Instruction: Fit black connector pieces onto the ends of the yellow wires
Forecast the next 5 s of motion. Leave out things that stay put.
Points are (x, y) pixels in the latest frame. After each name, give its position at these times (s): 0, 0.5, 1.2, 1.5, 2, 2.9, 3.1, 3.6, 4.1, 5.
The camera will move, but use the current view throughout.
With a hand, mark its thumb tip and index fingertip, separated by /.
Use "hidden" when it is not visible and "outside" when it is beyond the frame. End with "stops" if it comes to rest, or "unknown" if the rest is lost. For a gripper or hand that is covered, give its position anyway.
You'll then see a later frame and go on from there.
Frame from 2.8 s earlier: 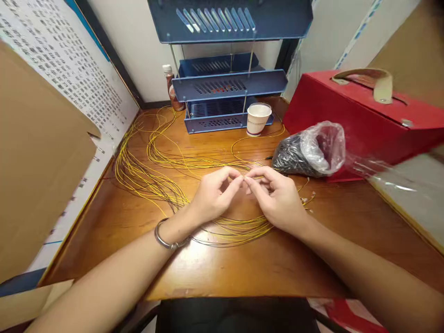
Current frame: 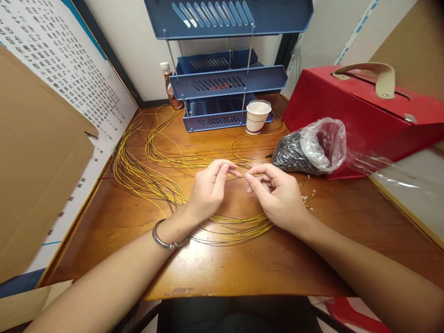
left hand: (229, 167)/(236, 168) (233, 170)/(242, 172) (228, 171)/(241, 167) (222, 173)/(237, 177) (238, 176)/(240, 169) (239, 178)/(241, 174) (239, 177)/(240, 176) (238, 178)/(239, 178) (237, 179)/(241, 179) (240, 180)/(243, 179)

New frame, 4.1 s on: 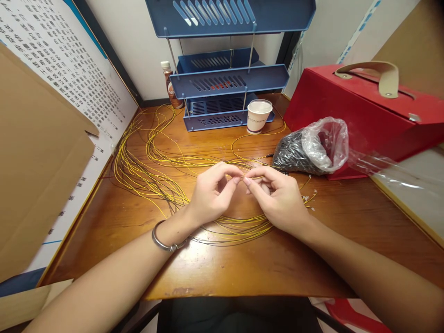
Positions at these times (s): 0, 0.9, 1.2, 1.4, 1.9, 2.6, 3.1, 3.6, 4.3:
left hand: (238, 179)/(242, 178) (241, 180)/(244, 178) (241, 180)/(244, 180) (241, 180)/(243, 181) (238, 182)/(246, 172) (241, 179)/(244, 176) (247, 177)/(245, 185) (244, 174)/(239, 192) (249, 187)/(240, 202)

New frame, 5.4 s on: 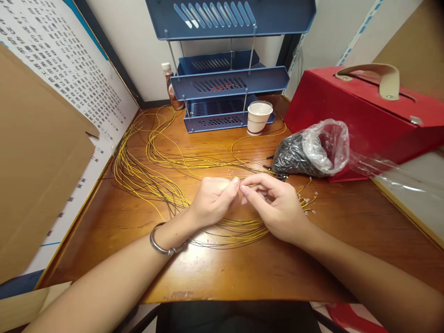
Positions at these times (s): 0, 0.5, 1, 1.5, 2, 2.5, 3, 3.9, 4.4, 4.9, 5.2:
thin yellow wire: (241, 185) (239, 185) (246, 184) (241, 185) (240, 180) (245, 179) stops
left hand: (240, 180)/(233, 212) (234, 176)/(233, 213) (245, 185)/(241, 200) (240, 178)/(229, 210) (228, 170)/(230, 198) (242, 180)/(241, 182) (242, 180)/(240, 183) (241, 179)/(241, 182) (242, 184)/(248, 175) (242, 182)/(245, 178) (241, 182)/(244, 179)
right hand: (241, 190)/(238, 192) (242, 189)/(239, 191) (244, 188)/(241, 190) (242, 190)/(240, 193) (248, 184)/(246, 186) (248, 182)/(245, 184) stops

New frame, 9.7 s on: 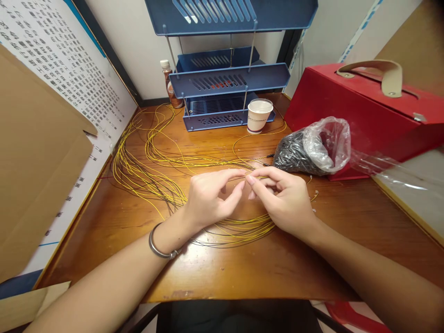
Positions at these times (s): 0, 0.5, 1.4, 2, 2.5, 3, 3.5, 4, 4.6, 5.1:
left hand: (242, 185)/(246, 175) (240, 180)/(242, 178) (240, 178)/(236, 190) (238, 179)/(241, 174) (243, 182)/(243, 183) (241, 178)/(240, 190) (233, 170)/(236, 175) (243, 181)/(247, 178) (243, 182)/(242, 182) (244, 179)/(241, 183)

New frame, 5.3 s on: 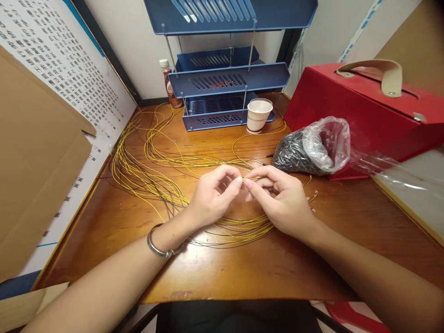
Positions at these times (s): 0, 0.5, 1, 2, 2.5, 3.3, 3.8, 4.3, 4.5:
thin yellow wire: (243, 179) (241, 180) (243, 177) (242, 178) (244, 177) (253, 178) hidden hidden hidden
left hand: (243, 180)/(240, 184) (242, 178)/(241, 186) (241, 179)/(238, 180) (234, 174)/(241, 178) (242, 179)/(242, 180) (261, 155)/(258, 162) (323, 148)/(333, 150) (321, 140)/(331, 141) (328, 135)/(336, 134)

